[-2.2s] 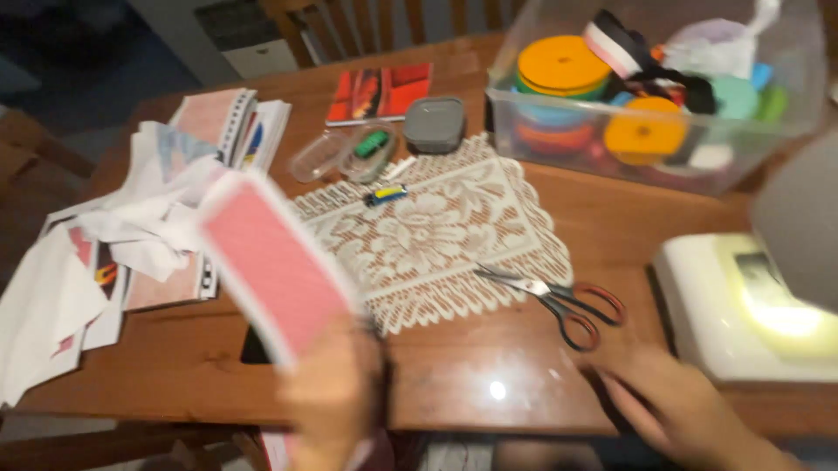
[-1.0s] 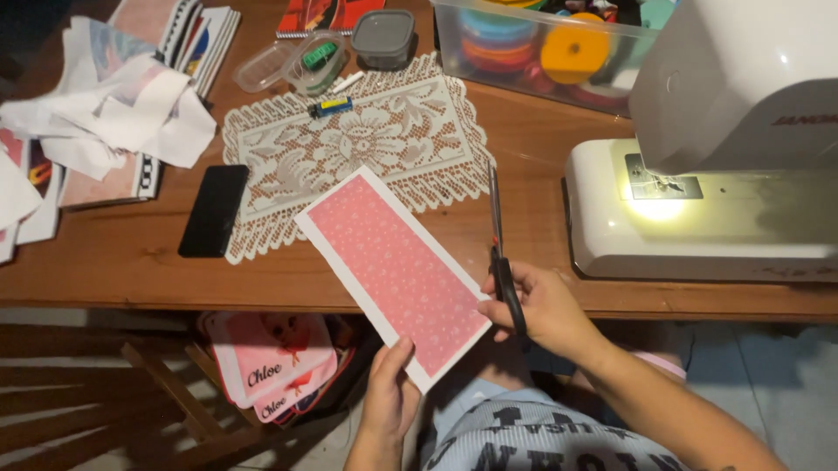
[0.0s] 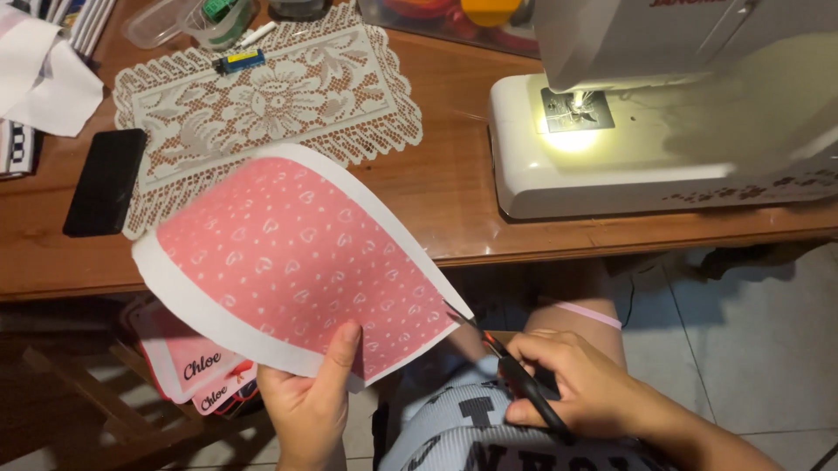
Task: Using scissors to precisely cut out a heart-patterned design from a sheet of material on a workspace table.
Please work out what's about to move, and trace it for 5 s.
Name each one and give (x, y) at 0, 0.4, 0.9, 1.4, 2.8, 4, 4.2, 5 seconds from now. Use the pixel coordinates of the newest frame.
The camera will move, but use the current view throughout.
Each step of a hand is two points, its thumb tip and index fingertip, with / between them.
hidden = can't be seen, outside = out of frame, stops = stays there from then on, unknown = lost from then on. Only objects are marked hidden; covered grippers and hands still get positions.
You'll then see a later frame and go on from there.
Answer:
pink heart-patterned fabric sheet: (299, 262) (304, 270) (308, 272) (309, 279) (352, 299) (364, 309) (362, 307) (279, 271)
left hand: (350, 328)/(307, 290) (351, 332)/(311, 296) (354, 334)/(319, 300) (352, 339)/(303, 300) (387, 358)/(356, 326) (405, 395)/(372, 348) (312, 337)/(283, 292) (333, 338)/(276, 308)
right hand: (504, 417)/(514, 385) (502, 418)/(507, 383) (501, 415)/(510, 383) (500, 412)/(517, 392) (492, 399)/(531, 391) (493, 384)/(522, 384) (487, 385)/(527, 382) (493, 392)/(539, 377)

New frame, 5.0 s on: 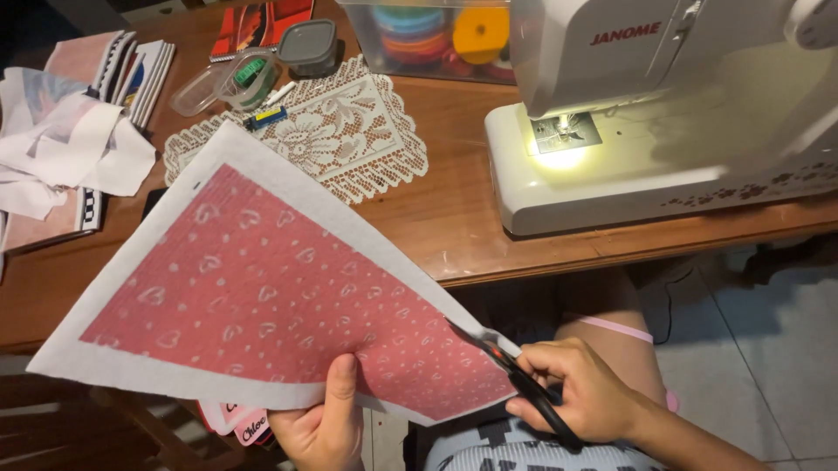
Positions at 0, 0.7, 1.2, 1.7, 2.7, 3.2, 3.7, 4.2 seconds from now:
pink heart-patterned fabric sheet: (295, 298) (314, 301) (334, 308) (355, 316) (385, 325) (409, 338) (418, 350) (425, 357)
left hand: (345, 357)/(294, 332) (359, 359)/(311, 334) (372, 362)/(332, 334) (388, 363)/(351, 338) (411, 373)/(388, 347) (378, 345)/(349, 325) (387, 352)/(341, 326) (402, 355)/(368, 331)
right hand: (504, 406)/(550, 390) (504, 410)/(545, 392) (501, 408)/(542, 391) (499, 410)/(539, 389) (495, 403)/(535, 384) (496, 411)/(536, 378) stops

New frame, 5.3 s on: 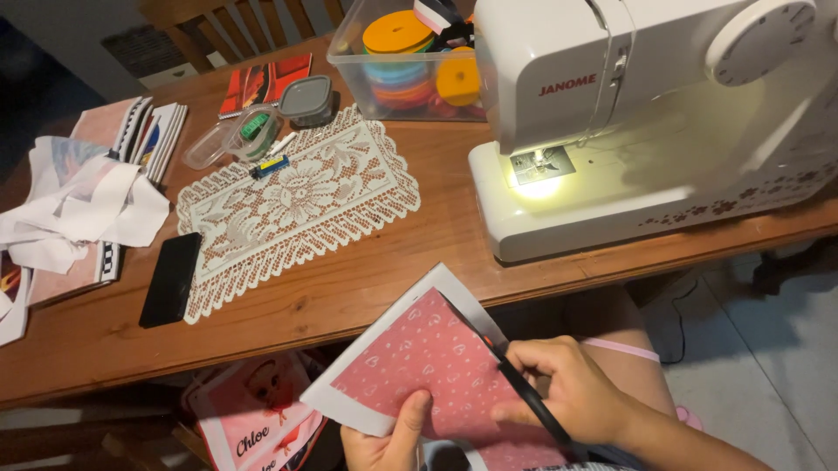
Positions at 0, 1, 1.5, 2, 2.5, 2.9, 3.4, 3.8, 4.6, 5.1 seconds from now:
pink heart-patterned fabric sheet: (432, 386) (443, 384) (432, 388) (373, 315) (274, 338) (294, 328) (294, 330) (293, 336) (317, 351) (334, 357)
black and red scissors: (503, 362) (496, 342) (496, 293) (478, 238) (438, 350) (432, 346) (431, 346) (435, 346) (447, 354) (450, 347)
left hand: (423, 391)/(393, 366) (432, 395)/(416, 370) (418, 397)/(409, 397) (469, 422)/(444, 347) (316, 338)/(278, 333) (328, 341)/(305, 334) (329, 344)/(304, 334) (333, 348)/(295, 340) (354, 367)/(305, 359) (369, 370)/(310, 361)
right hand: (489, 416)/(528, 393) (485, 399)/(535, 384) (476, 364)/(485, 338) (421, 308)/(434, 302) (437, 401)/(444, 384) (434, 404)/(441, 386) (434, 406)/(442, 387) (436, 398)/(461, 391) (445, 405)/(479, 390) (446, 401)/(473, 391)

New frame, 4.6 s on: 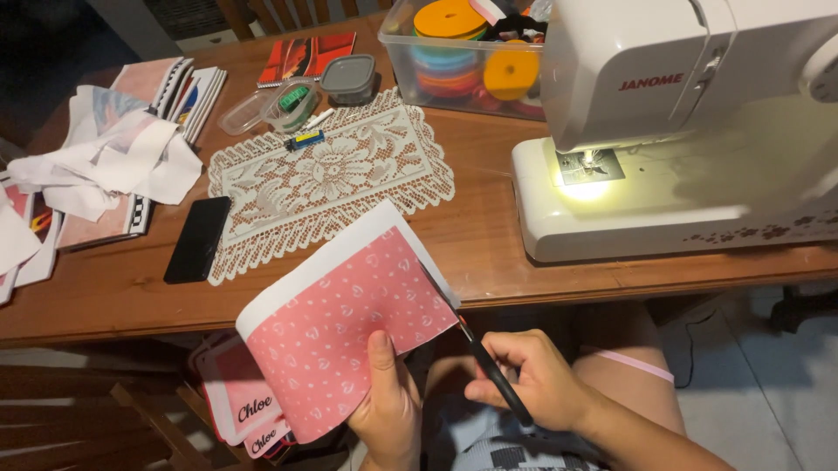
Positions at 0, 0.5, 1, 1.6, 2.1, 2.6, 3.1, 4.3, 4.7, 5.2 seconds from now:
pink heart-patterned fabric sheet: (343, 321) (359, 328) (365, 335) (374, 342) (270, 298) (293, 267) (291, 274) (315, 272) (276, 249) (284, 249)
black and red scissors: (471, 340) (476, 333) (482, 329) (489, 320) (483, 340) (475, 361) (476, 359) (479, 356) stops
left hand: (378, 340)/(330, 327) (393, 346)/(334, 330) (404, 351)/(345, 332) (413, 359)/(382, 341) (344, 334)/(270, 307) (330, 313)/(275, 273) (340, 325)/(302, 294) (371, 341)/(347, 312) (325, 314)/(260, 276) (329, 316)/(266, 281)
right hand: (465, 389)/(499, 381) (468, 386)/(494, 380) (470, 382)/(498, 380) (486, 377)/(489, 371) (486, 399)/(509, 392) (481, 426)/(503, 404) (475, 428)/(508, 402) (475, 387)/(514, 388) (480, 383)/(511, 382) (479, 388)/(502, 383)

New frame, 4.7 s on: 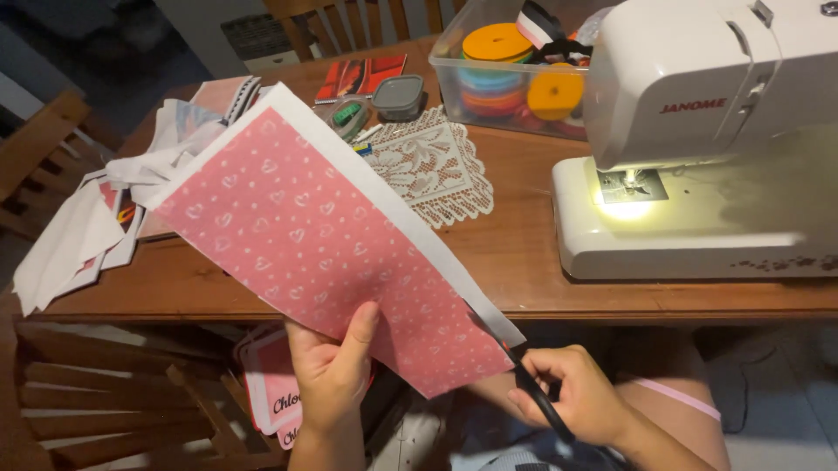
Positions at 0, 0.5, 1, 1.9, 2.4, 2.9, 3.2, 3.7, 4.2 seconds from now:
pink heart-patterned fabric sheet: (330, 249) (337, 249) (334, 245) (372, 262) (388, 276) (411, 294) (408, 285) (423, 302) (429, 327)
left hand: (369, 311)/(314, 273) (373, 314)/(319, 277) (375, 314)/(315, 271) (402, 325)/(357, 283) (413, 334)/(373, 293) (427, 343)/(395, 303) (430, 344)/(403, 309) (410, 342)/(400, 313) (408, 322)/(402, 314)
right hand: (512, 395)/(544, 397) (510, 400)/(534, 397) (513, 396)/(549, 400) (532, 407)/(554, 398) (526, 399)/(553, 395) (524, 392)/(539, 394) stops

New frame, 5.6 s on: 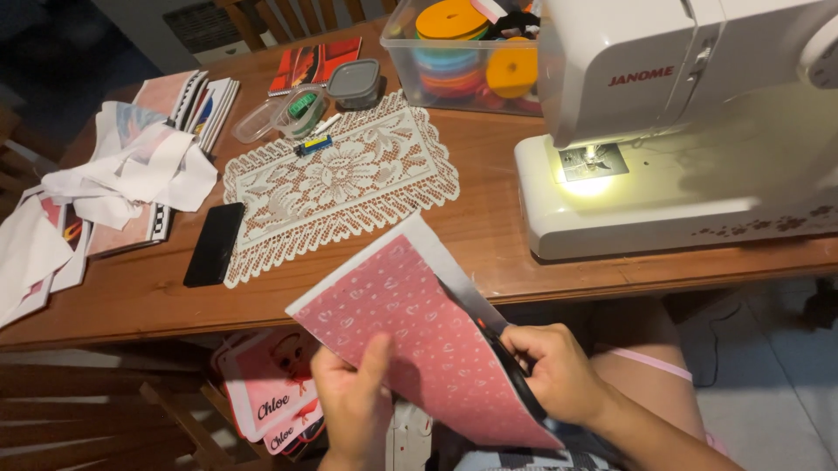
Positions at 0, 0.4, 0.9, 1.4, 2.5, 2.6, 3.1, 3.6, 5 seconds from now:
pink heart-patterned fabric sheet: (426, 343) (438, 352) (444, 350) (451, 355) (412, 393) (415, 390) (428, 395) (448, 398) (478, 409)
black and red scissors: (491, 336) (491, 332) (494, 330) (496, 330) (528, 343) (528, 339) (532, 344) (528, 347) (514, 346)
left hand: (385, 333)/(389, 338) (394, 331)/(393, 327) (408, 336)/(411, 334) (424, 347)/(427, 355) (395, 369)/(374, 396) (398, 368)/(379, 394) (412, 372)/(393, 394) (433, 377)/(402, 399) (454, 374)/(426, 404)
right hand: (499, 369)/(524, 373) (492, 371)/(518, 373) (499, 367)/(523, 370) (496, 366)/(517, 368) (559, 420)/(595, 355) (557, 413)/(600, 352) (554, 401)/(607, 359) (546, 394)/(594, 358) (529, 390)/(581, 359)

